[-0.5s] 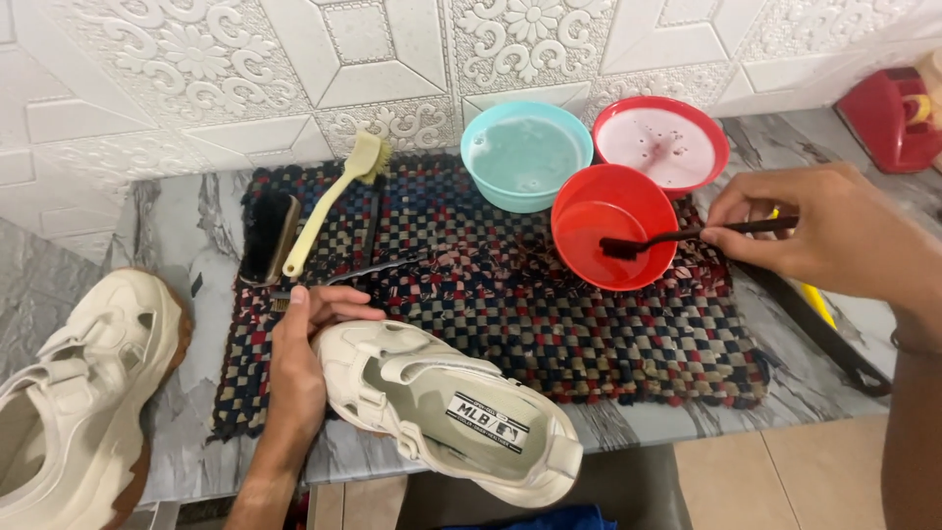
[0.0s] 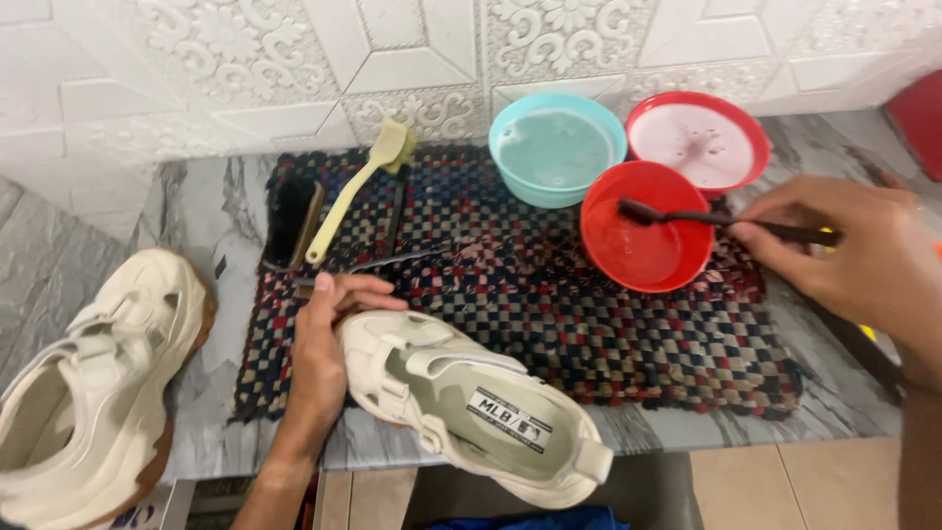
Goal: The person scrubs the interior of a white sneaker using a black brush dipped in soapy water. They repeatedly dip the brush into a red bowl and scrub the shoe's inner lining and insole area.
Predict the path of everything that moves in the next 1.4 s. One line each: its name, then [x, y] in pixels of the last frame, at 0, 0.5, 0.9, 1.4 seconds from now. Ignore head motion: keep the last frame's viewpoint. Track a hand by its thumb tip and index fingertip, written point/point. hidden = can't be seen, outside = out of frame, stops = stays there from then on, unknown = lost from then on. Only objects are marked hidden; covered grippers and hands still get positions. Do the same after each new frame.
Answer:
black brush: [724, 222] [702, 291] [461, 383] [457, 380]
right hand: [735, 241]/[745, 226] [783, 320]/[788, 319] [525, 429]/[500, 420] [516, 420]/[500, 414]

